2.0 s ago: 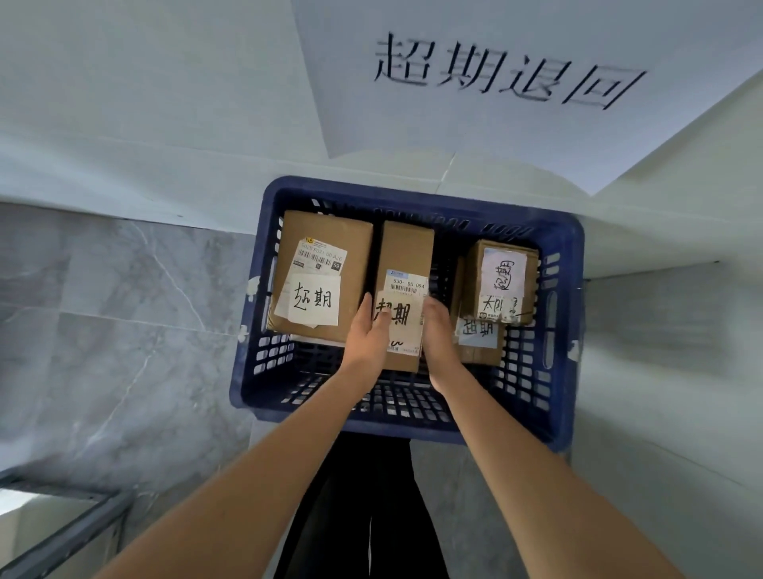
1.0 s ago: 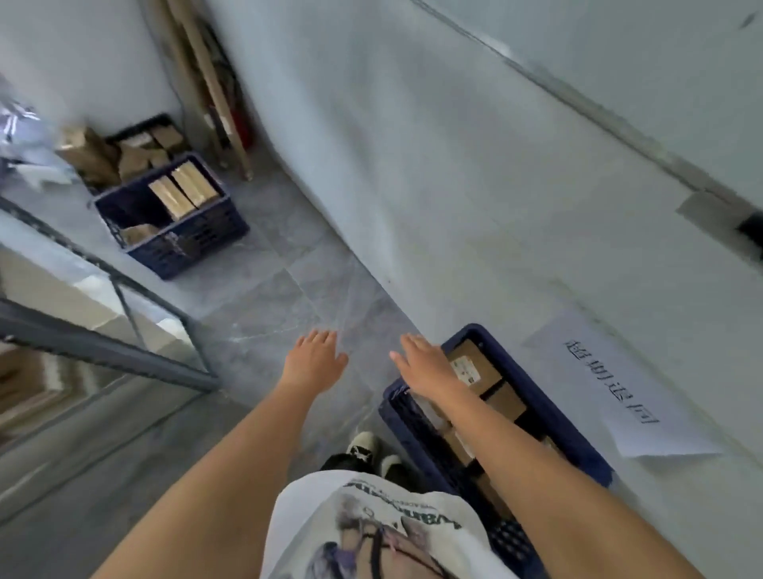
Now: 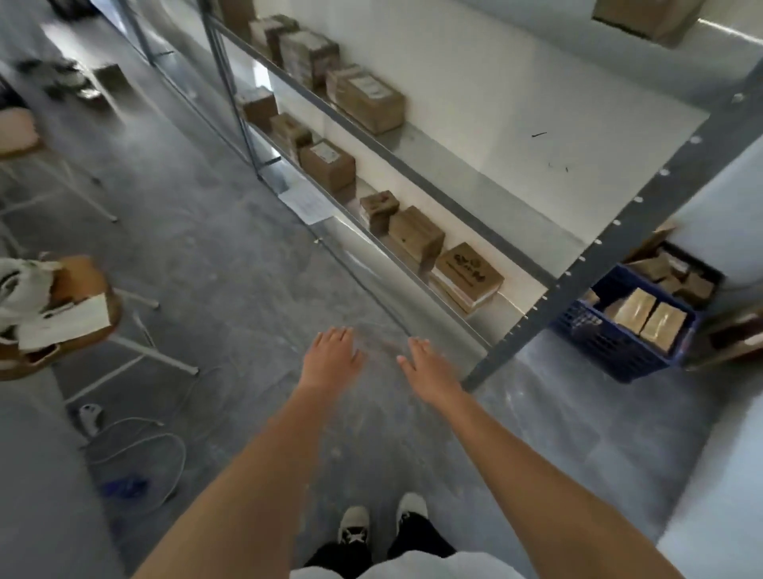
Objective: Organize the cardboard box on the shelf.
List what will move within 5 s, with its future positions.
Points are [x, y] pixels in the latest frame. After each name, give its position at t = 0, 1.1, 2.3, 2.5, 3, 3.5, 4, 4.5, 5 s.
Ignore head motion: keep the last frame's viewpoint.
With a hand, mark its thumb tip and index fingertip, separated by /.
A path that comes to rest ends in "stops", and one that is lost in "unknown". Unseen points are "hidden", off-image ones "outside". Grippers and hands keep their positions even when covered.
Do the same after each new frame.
left hand: [361, 348]/[348, 330] [254, 195]/[245, 191] [215, 103]/[215, 102] [216, 97]/[219, 96] [232, 109]/[238, 107] [272, 117]/[276, 127] [263, 112]/[270, 115] [265, 115]/[268, 117] [272, 107]/[272, 111]
right hand: [400, 354]/[412, 336] [292, 210]/[299, 203] [238, 115]/[250, 112] [237, 112]/[251, 110] [258, 130]/[273, 135] [287, 138]/[303, 142] [295, 128]/[296, 132] [294, 131]/[298, 141] [294, 126]/[294, 129]

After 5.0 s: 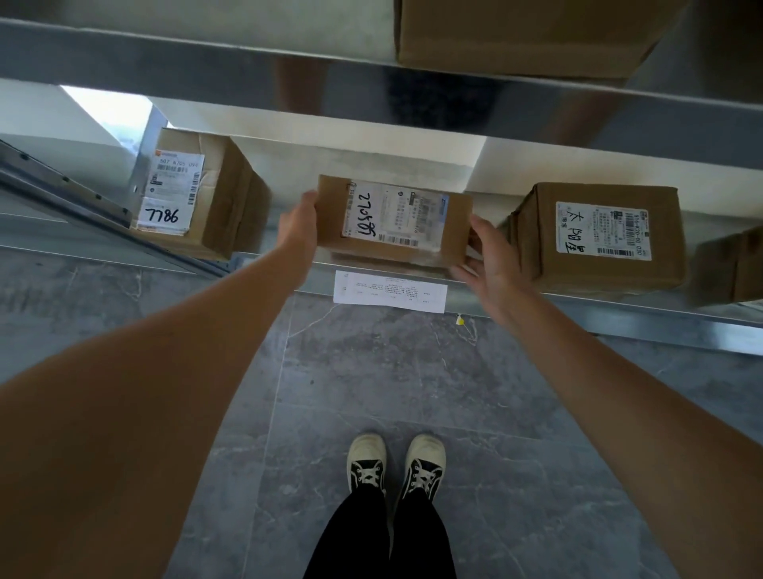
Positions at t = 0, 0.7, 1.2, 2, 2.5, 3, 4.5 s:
oblong cardboard box marked 270585: [392, 222] [327, 207] stops
medium cardboard box with handwritten shipping label: [601, 236] [601, 236] [601, 236] [585, 242] [547, 236] [518, 232] [518, 232]
small printed cardboard box: [732, 267] [732, 267] [732, 267] [732, 267] [732, 267] [732, 267] outside
left hand: [314, 199]/[330, 212] [296, 160]/[293, 142] [537, 213]/[521, 223] [536, 249]/[543, 245] [527, 226]/[520, 232] outside outside
right hand: [465, 220]/[457, 224] [447, 193]/[457, 199] [704, 241]/[694, 248] [679, 281]/[663, 273] [626, 252]/[607, 259] outside outside

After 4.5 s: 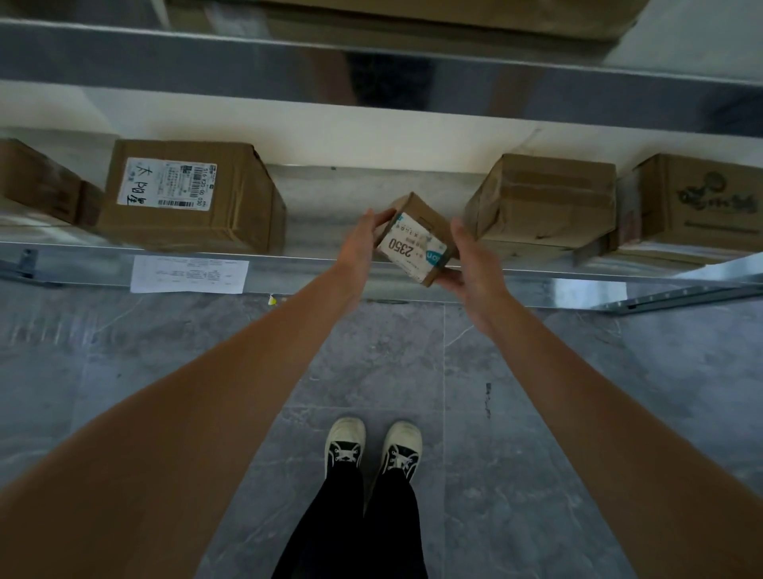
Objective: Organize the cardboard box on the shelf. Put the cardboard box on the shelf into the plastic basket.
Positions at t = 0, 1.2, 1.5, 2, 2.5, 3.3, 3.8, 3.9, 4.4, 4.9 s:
small printed cardboard box: [416, 239] [331, 204] [327, 200] [340, 199] stops
taped cardboard box marked 7786: [545, 203] [545, 203] [545, 203] [532, 202] [527, 219] [526, 228] [472, 213] [450, 208] [431, 208] [431, 208]
cardboard box with black logo and overdue label: [697, 205] [697, 205] [697, 205] [697, 205] [697, 205] [697, 205] [697, 205] [697, 205] [697, 205] [676, 216]
left hand: [371, 213]/[398, 212] [296, 185]/[320, 194] [332, 167]/[322, 158] [509, 190]/[501, 204] [484, 200]/[496, 203] [489, 203]/[497, 204] [440, 193]/[458, 199] [420, 191]/[427, 195] [569, 187]/[526, 174] [678, 204]/[669, 218]
right hand: [448, 226]/[432, 244] [341, 185]/[333, 198] [425, 189]/[433, 203] [620, 212]/[643, 214] [632, 192]/[615, 205] [641, 187]/[603, 206] [561, 185]/[530, 205] [534, 181]/[505, 199] [679, 180]/[663, 192] outside

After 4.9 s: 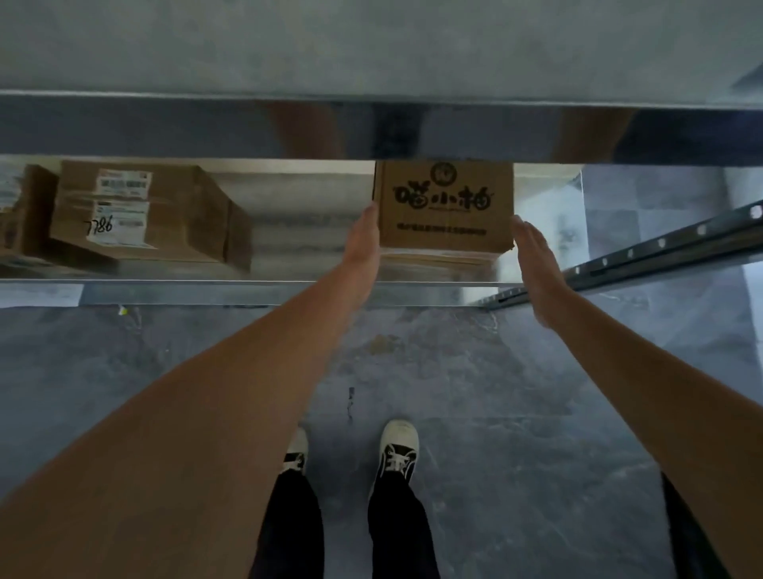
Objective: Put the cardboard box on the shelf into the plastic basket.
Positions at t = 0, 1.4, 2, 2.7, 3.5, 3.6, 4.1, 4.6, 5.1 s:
cardboard box with black logo and overdue label: [445, 210] [384, 264] [366, 279] [394, 306] outside outside outside outside outside
left hand: [375, 203]/[397, 217] [326, 177]/[328, 188] [291, 252]/[338, 256] [297, 261]/[327, 268] outside unknown
right hand: [512, 219]/[515, 225] [458, 264]/[426, 293] [428, 268]/[398, 272] [477, 315]/[419, 321] outside outside unknown

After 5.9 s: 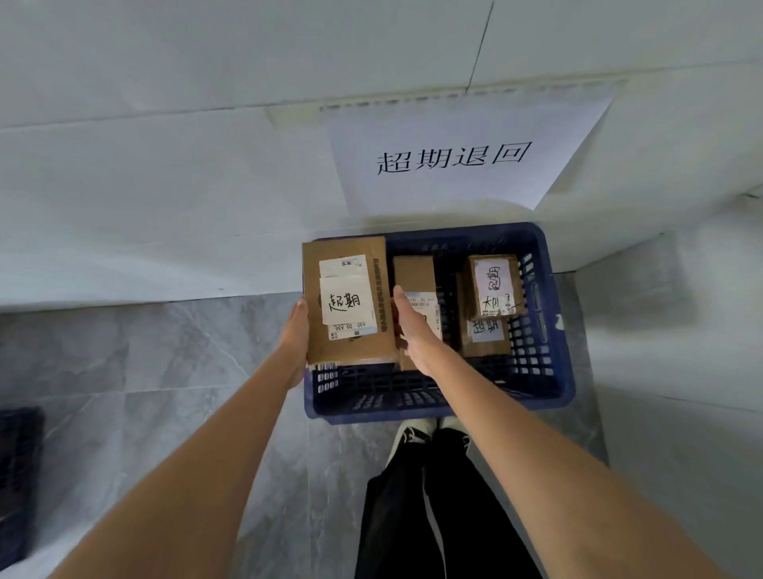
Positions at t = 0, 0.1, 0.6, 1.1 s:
left hand: [306, 300]/[330, 305] [306, 305]/[330, 304] [303, 315]/[309, 303] [308, 316]/[311, 302]

